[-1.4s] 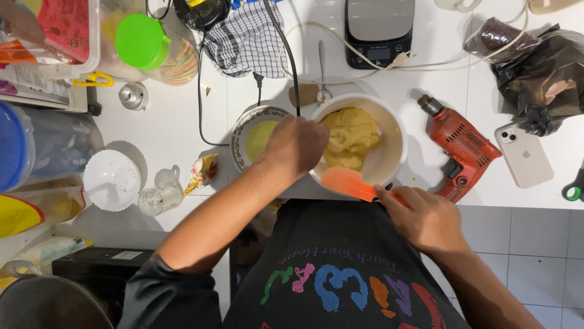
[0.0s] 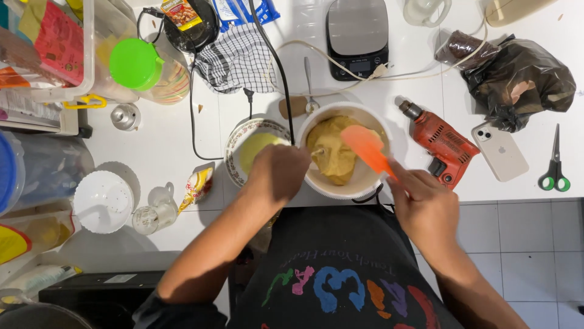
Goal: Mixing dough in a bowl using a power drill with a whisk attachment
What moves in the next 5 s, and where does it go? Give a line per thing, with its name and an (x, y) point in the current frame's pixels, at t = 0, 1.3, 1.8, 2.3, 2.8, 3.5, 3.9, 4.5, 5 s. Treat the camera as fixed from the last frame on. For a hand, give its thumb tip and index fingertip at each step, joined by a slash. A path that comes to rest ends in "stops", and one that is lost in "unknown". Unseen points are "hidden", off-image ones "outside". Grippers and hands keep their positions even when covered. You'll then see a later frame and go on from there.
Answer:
orange spatula: (376, 159) (340, 175) (355, 165) (345, 170) (352, 157) (344, 177) (345, 177) (339, 162) (359, 173)
metal spiral dough hook: (317, 154) (301, 167) (301, 170) (305, 184) (295, 171) (297, 171) (291, 169) (297, 161) (308, 155)
left hand: (290, 163)/(294, 166) (290, 172)/(280, 185) (291, 183)/(280, 199) (279, 203)/(276, 210) (267, 187)/(258, 213) (286, 196)/(276, 219) (277, 202)/(270, 228) (277, 197)/(261, 226) (281, 192)/(267, 215)
right hand: (390, 180)/(388, 162) (364, 186)/(354, 181) (383, 177)/(376, 173) (366, 177)/(358, 172) (371, 172)/(367, 161) (367, 189)/(364, 179) (364, 191)/(363, 176) (361, 178)/(349, 158) (433, 294)/(439, 284)

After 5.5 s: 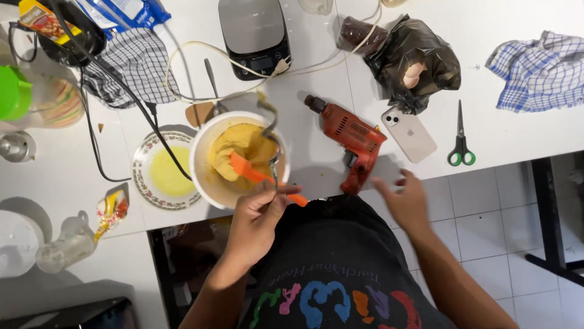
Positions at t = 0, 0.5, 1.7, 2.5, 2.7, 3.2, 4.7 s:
metal spiral dough hook: (273, 143) (268, 142) (266, 145) (286, 184) (280, 180) (277, 141) (386, 58)
red power drill: (352, 135) (357, 127) (477, 166) (472, 167) (470, 171) (478, 189) (379, 168)
left hand: (285, 190)/(302, 190) (310, 165)/(312, 164) (364, 175)/(377, 168) (368, 192)/(355, 168) (337, 182)/(334, 179) (329, 150)/(328, 162) (407, 174)/(390, 115)
right hand: (372, 178)/(402, 171) (348, 161)/(371, 150) (472, 216)/(458, 184) (468, 218)/(456, 189) (467, 224)/(455, 187) (449, 224)/(473, 204) (400, 193)/(382, 188)

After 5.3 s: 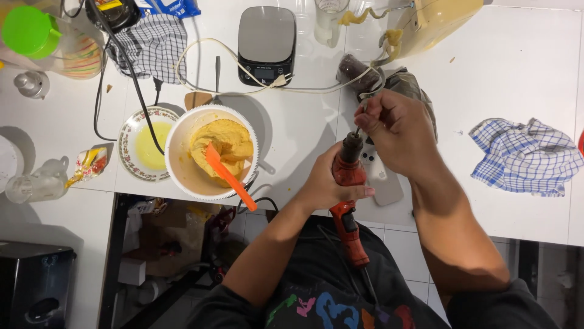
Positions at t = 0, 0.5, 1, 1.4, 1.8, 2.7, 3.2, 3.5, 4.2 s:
metal spiral dough hook: (372, 87) (351, 81) (387, 87) (440, 76) (396, 79) (394, 84) (400, 93) (433, 127) (437, 109)
red power drill: (348, 187) (348, 178) (362, 183) (374, 188) (354, 186) (357, 180) (357, 178) (365, 183) (364, 185)
blue and white checked cloth: (524, 157) (524, 157) (515, 148) (382, 94) (393, 146) (396, 142) (506, 146) stops
left hand: (373, 195)/(364, 159) (371, 181)/(360, 134) (387, 186)/(371, 159) (400, 198)/(390, 163) (384, 185)/(374, 156) (387, 187)/(377, 153) (381, 191)/(372, 133) (388, 202)/(378, 134) (387, 213)/(375, 140)
right hand: (353, 113)/(366, 119) (420, 139)/(439, 111) (530, 151)/(523, 154) (407, 125)/(395, 136) (390, 173)/(392, 173) (385, 159)/(392, 177) (497, 131)/(524, 115) (396, 143)/(396, 132) (388, 143)/(396, 119)

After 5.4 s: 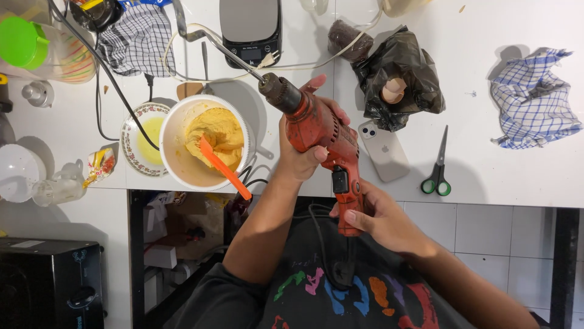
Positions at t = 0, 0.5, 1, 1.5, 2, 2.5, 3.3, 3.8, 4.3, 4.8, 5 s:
metal spiral dough hook: (203, 35) (125, 37) outside (132, 87) (312, 126) (335, 153) (326, 127) (350, 104) (358, 88) (259, 69) (285, 91)
red power drill: (327, 137) (285, 119) (197, 154) (229, 229) (265, 262) (262, 274) (275, 258) (289, 244) (277, 214) (257, 225) (254, 240)
black chuck key on a cord: hidden hidden hidden (369, 274) (305, 269) (305, 251) (320, 192) (330, 187) (340, 156) (326, 184) (307, 183)
left hand: (332, 161)/(323, 77) (255, 139)/(257, 41) (42, 140)/(131, 82) (220, 278)/(268, 158) (238, 277)/(332, 235) (246, 307)/(315, 251) (282, 261)/(313, 246) (303, 258)/(319, 234) (305, 240)/(298, 198) (239, 227)/(306, 189) (223, 248)/(309, 220)
right hand: (343, 215)/(338, 199) (327, 218)/(320, 208) (292, 217)/(277, 219) (366, 279)/(369, 283) (328, 262)/(308, 264) (322, 251)/(313, 259) (324, 183)/(345, 208) (336, 176)/(353, 204) (346, 138)/(338, 156) (340, 180)/(349, 195) (324, 187)/(337, 195)

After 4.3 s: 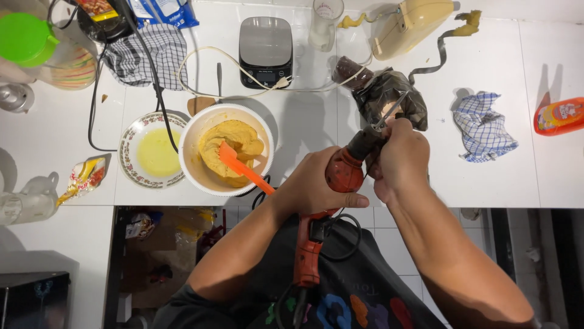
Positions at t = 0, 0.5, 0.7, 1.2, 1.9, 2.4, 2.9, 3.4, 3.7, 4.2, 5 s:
metal spiral dough hook: (422, 71) (343, 54) (369, 69) (377, 79) (379, 84) (356, 77) (385, 96) (393, 99) (390, 98) (386, 93) (389, 99)
red power drill: (335, 187) (321, 196) (323, 207) (328, 215) (323, 214) (314, 207) (318, 216) (320, 215) (318, 212) (321, 205) (318, 200)
black chuck key on a cord: (383, 139) (385, 154) (376, 149) (410, 160) (387, 174) (374, 181) (361, 165) (365, 169) (361, 166) (363, 156) (367, 155)
left hand: (371, 203)/(350, 175) (310, 195)/(363, 162) (299, 212)/(369, 188) (329, 235)/(367, 200) (335, 224)/(356, 195) (323, 194)/(347, 178) (340, 212)/(343, 202) (344, 218)/(341, 204) (343, 218)/(342, 200) (349, 215)/(340, 199) (354, 216)/(326, 185)
right hand: (389, 123)/(383, 138) (407, 143)/(401, 165) (404, 143)/(398, 161) (372, 147)/(401, 170) (335, 168)/(378, 195) (383, 187)/(378, 194) (369, 170)/(359, 173) (376, 174)/(362, 179) (372, 171)/(358, 174) (362, 166)/(363, 171) (383, 140)/(369, 155)

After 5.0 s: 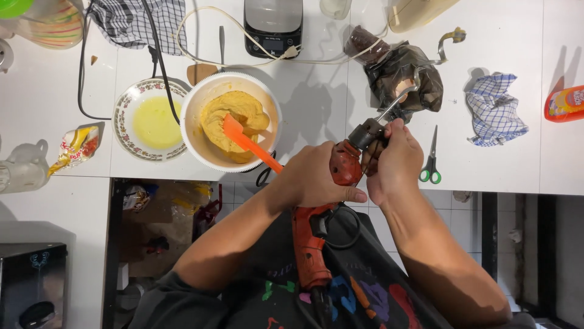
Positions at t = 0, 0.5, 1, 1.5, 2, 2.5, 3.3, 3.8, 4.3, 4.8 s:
metal spiral dough hook: (419, 78) (402, 64) (409, 64) (423, 75) (418, 71) (410, 65) (421, 77) (383, 71) (396, 74) (412, 72)
red power drill: (333, 183) (329, 185) (331, 199) (343, 208) (347, 204) (343, 201) (345, 213) (334, 200) (332, 207) (333, 215)
black chuck key on a cord: (383, 137) (381, 132) (379, 136) (389, 152) (393, 145) (385, 134) (387, 142) (389, 147) (391, 163) (390, 153)
left hand: (373, 201)/(341, 168) (354, 197)/(347, 172) (346, 201)/(357, 196) (365, 228)/(367, 200) (379, 226)/(364, 199) (370, 220)/(350, 189) (341, 230)/(377, 207) (341, 211)/(361, 194) (329, 185)/(366, 195) (341, 205)/(366, 207)
right hand: (401, 122)/(386, 137) (385, 124)/(392, 102) (375, 143)/(385, 134) (386, 161)/(403, 152) (390, 159)/(395, 148) (392, 142)/(387, 147) (364, 176)/(357, 161) (384, 152)/(377, 149) (388, 172)/(401, 181) (390, 161)/(401, 170)

